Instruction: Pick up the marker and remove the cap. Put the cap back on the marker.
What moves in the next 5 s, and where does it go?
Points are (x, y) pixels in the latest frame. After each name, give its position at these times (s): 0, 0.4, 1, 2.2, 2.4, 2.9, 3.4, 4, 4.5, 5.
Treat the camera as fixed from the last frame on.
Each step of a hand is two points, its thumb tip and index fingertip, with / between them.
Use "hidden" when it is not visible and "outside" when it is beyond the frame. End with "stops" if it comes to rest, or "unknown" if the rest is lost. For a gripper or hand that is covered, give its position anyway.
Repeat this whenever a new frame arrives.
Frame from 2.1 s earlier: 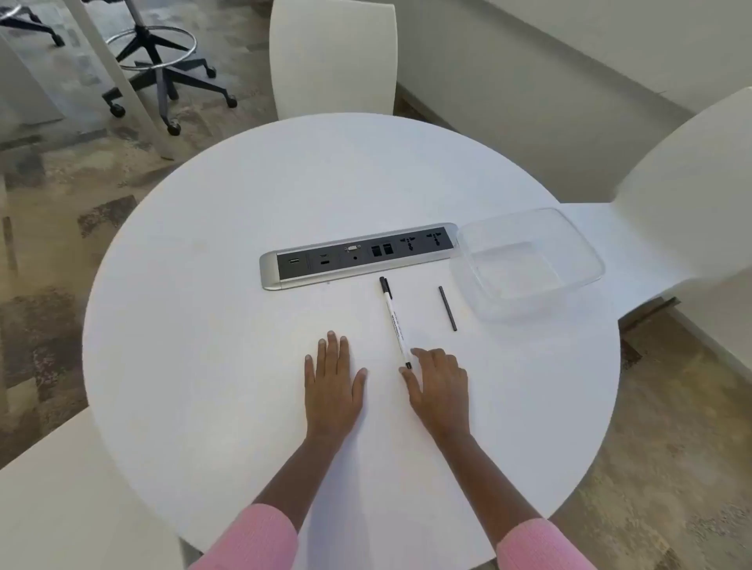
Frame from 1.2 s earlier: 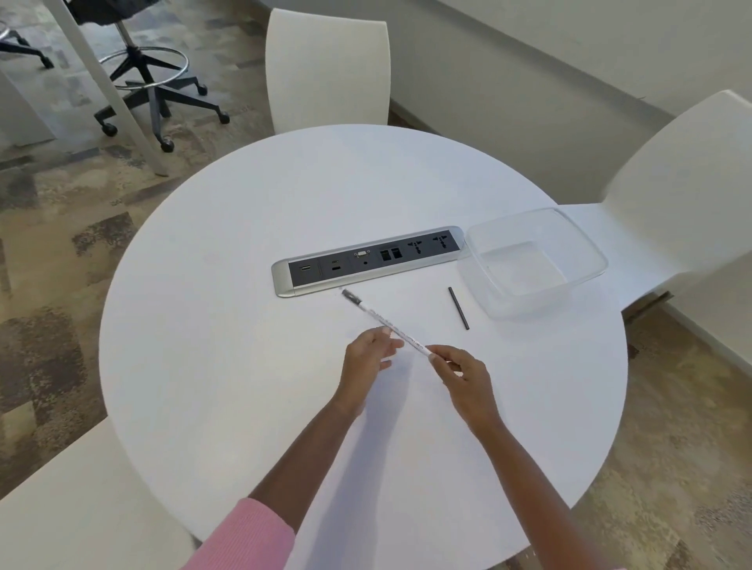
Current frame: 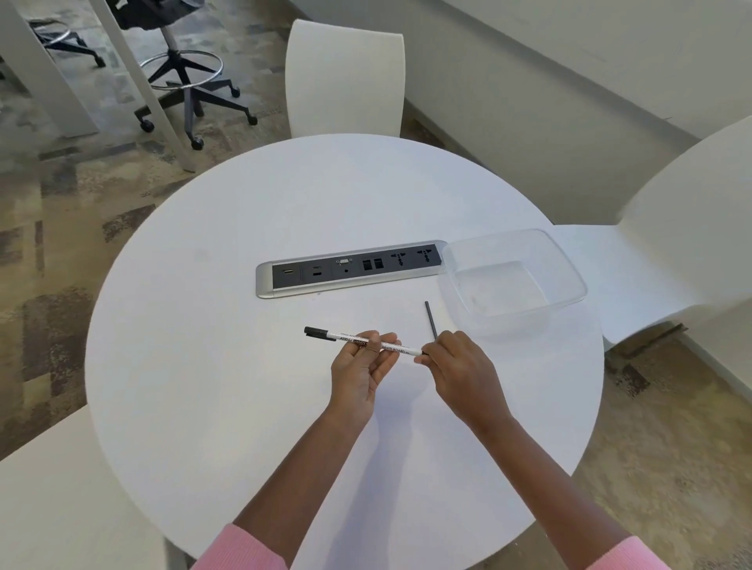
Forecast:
white marker with black cap: (365, 342) (365, 334) (364, 328) (364, 323) (364, 325) (363, 326) (372, 328) (371, 331) (378, 335) (370, 332)
left hand: (379, 333)/(381, 335) (380, 327)/(382, 332) (381, 319)/(381, 323) (380, 315)/(382, 320) (376, 316)/(379, 319) (380, 318)/(380, 323) (389, 319)/(390, 323) (387, 322)/(390, 326) (393, 328)/(395, 335) (381, 324)/(384, 326)
right hand: (422, 347)/(434, 361) (424, 346)/(424, 366) (421, 338)/(421, 349) (423, 331)/(420, 352) (423, 341)/(431, 338) (427, 333)/(426, 357) (429, 333)/(430, 356) (430, 340)/(439, 357) (431, 352)/(436, 370) (433, 345)/(431, 332)

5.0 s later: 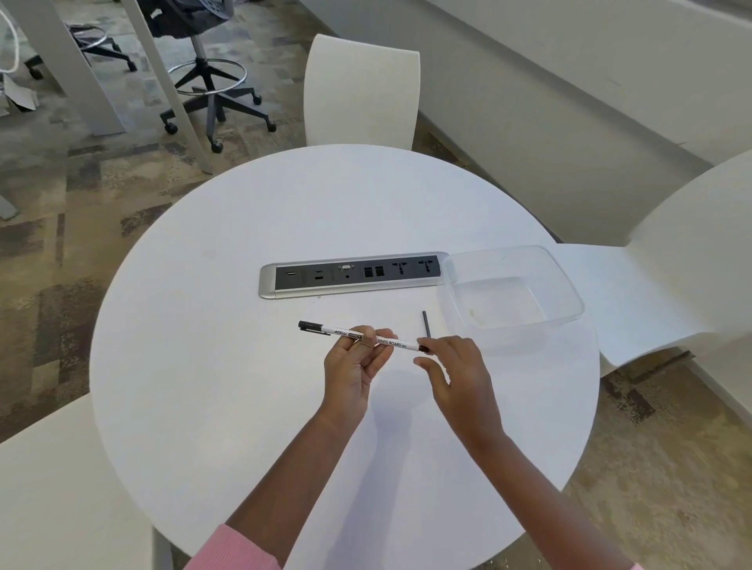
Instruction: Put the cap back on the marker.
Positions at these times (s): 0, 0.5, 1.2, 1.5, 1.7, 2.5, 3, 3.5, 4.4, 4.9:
right hand: (424, 353)/(423, 340) (428, 333)/(423, 338) (426, 336)/(420, 330) (429, 330)/(420, 332) (424, 332)/(417, 332) (423, 336)/(417, 335) (417, 348)/(412, 338) (428, 342)/(421, 339) (428, 350)/(422, 353) (422, 349)/(414, 356)

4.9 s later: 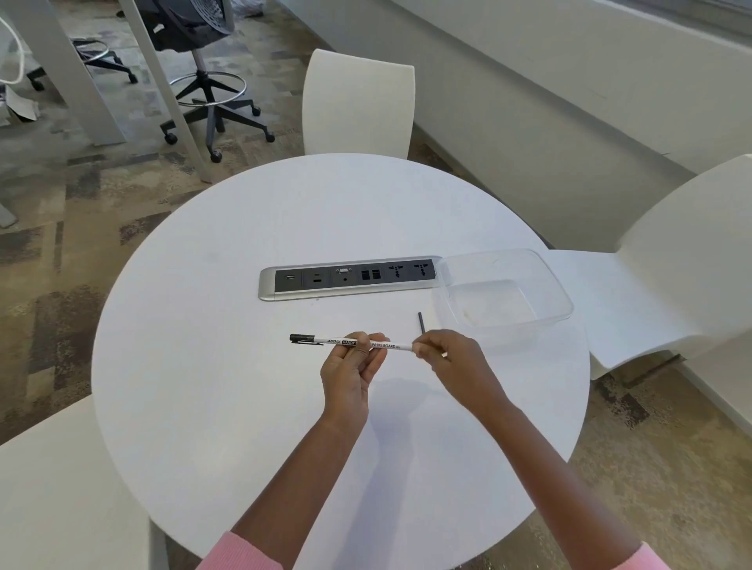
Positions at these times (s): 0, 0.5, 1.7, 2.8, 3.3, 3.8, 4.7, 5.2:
right hand: (417, 346)/(409, 352) (418, 345)/(422, 350) (423, 348)/(419, 353) (423, 345)/(420, 360) (411, 358)/(415, 351) (417, 350)/(420, 367) (418, 357)/(421, 362) (413, 347)/(424, 377)

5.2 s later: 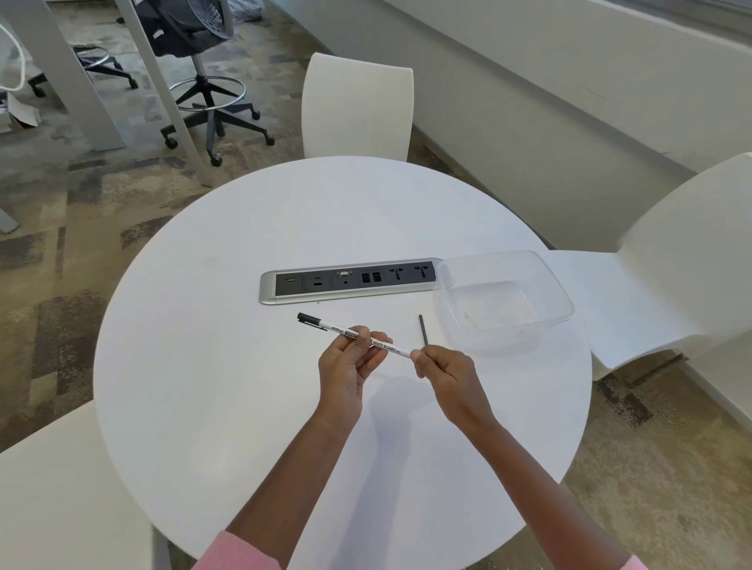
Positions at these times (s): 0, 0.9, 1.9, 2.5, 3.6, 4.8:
left hand: (368, 327)/(372, 331) (365, 334)/(367, 335) (371, 337)/(378, 339) (371, 338)/(376, 341) (375, 345)/(380, 346) (378, 339)/(384, 343)
right hand: (413, 350)/(425, 380) (409, 355)/(417, 367) (411, 361)/(425, 379) (412, 356)/(430, 384) stops

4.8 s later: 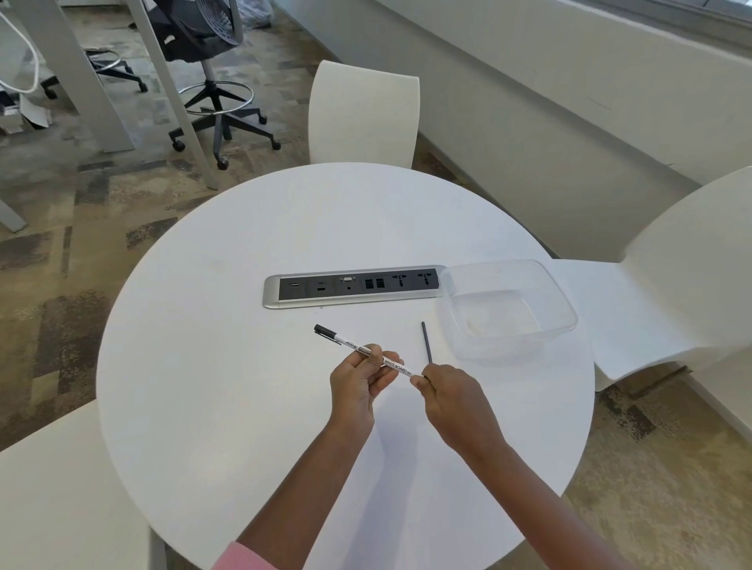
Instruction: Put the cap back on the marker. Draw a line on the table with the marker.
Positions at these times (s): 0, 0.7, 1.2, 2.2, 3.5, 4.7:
white marker with black cap: (367, 353) (369, 369) (366, 348) (345, 329) (305, 351) (388, 382)
short black end plug: hidden hidden (423, 368) (414, 334) (416, 371) (411, 375)
left hand: (381, 346)/(387, 350) (381, 368)/(386, 366) (375, 345)/(380, 343) (390, 324)/(397, 325) (344, 352)/(349, 347) (365, 404)/(379, 419)
right hand: (416, 370)/(431, 393) (416, 385)/(427, 413) (416, 367)/(422, 377) (414, 329)/(411, 340) (427, 382)/(426, 378) (368, 382)/(362, 395)

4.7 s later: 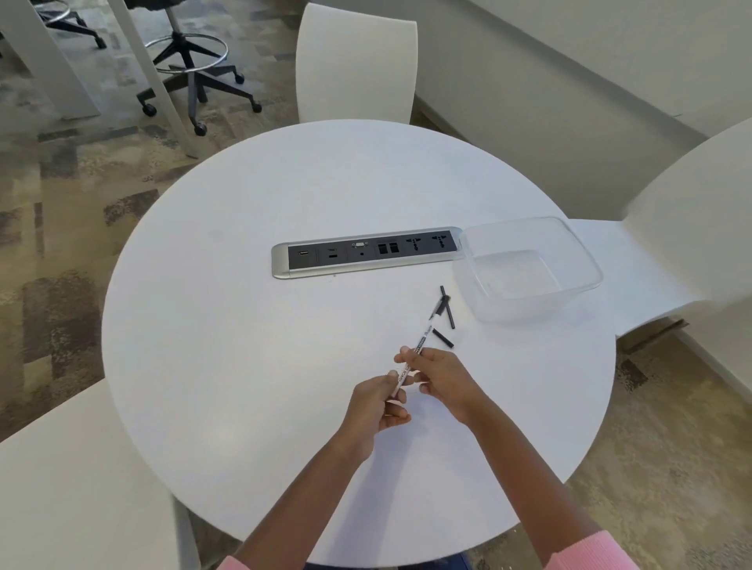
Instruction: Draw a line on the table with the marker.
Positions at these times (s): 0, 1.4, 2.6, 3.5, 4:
white marker with black cap: (419, 347) (434, 324) (434, 323) (445, 328) (466, 278)
left hand: (396, 371)/(412, 384) (370, 356)/(356, 336) stops
right hand: (399, 348)/(393, 361) (417, 331)/(414, 339) (422, 332)/(419, 340) (426, 332)/(423, 338) (440, 297)/(436, 304)

